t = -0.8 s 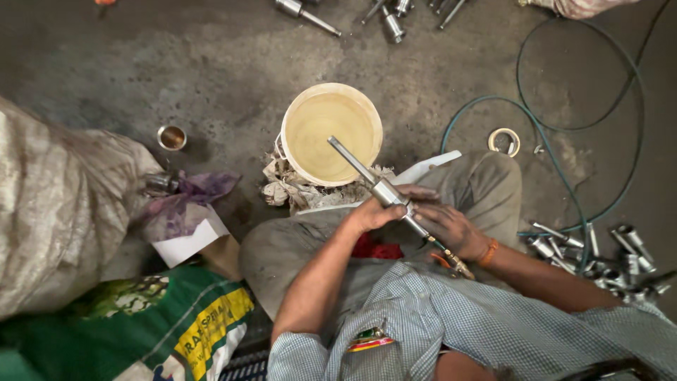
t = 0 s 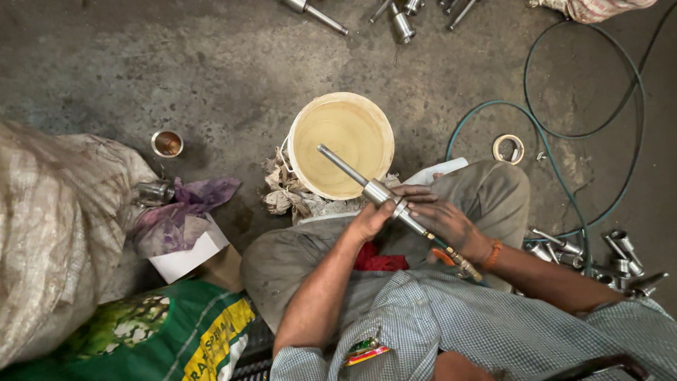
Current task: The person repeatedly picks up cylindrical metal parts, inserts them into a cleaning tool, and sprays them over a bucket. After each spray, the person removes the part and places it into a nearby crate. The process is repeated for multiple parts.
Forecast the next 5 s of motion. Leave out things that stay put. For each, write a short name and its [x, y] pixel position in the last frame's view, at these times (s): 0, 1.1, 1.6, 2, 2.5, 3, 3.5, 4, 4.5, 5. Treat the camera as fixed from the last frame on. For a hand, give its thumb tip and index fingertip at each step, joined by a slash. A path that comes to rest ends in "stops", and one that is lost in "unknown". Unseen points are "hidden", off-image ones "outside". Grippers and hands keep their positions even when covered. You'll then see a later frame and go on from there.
cylindrical metal part with shaft: [372, 187] [369, 178] [373, 174] [377, 170] [380, 163] [373, 156] [358, 153] [355, 150] [376, 170] [363, 188]
hose-fed cleaning tool with orange valve lever: [436, 239] [437, 227] [444, 213] [451, 198] [462, 187] [453, 177] [429, 169] [418, 162] [432, 200] [427, 232]
left hand: [392, 204]/[426, 190] [386, 199]/[417, 181] [390, 200]/[411, 179] [396, 202]/[412, 184] [413, 209]/[416, 184] [420, 221]/[417, 185] [422, 223]/[416, 190] [417, 218]/[411, 185] [361, 163]/[395, 159] [359, 176]/[379, 186]
right hand: [427, 262]/[413, 214] [432, 245]/[416, 198] [447, 216]/[427, 191] [466, 188]/[424, 179] [483, 171]/[419, 178] [466, 159]/[420, 161] [433, 157]/[399, 153] [426, 152]/[396, 153] [423, 196]/[413, 174] [445, 216]/[455, 208]

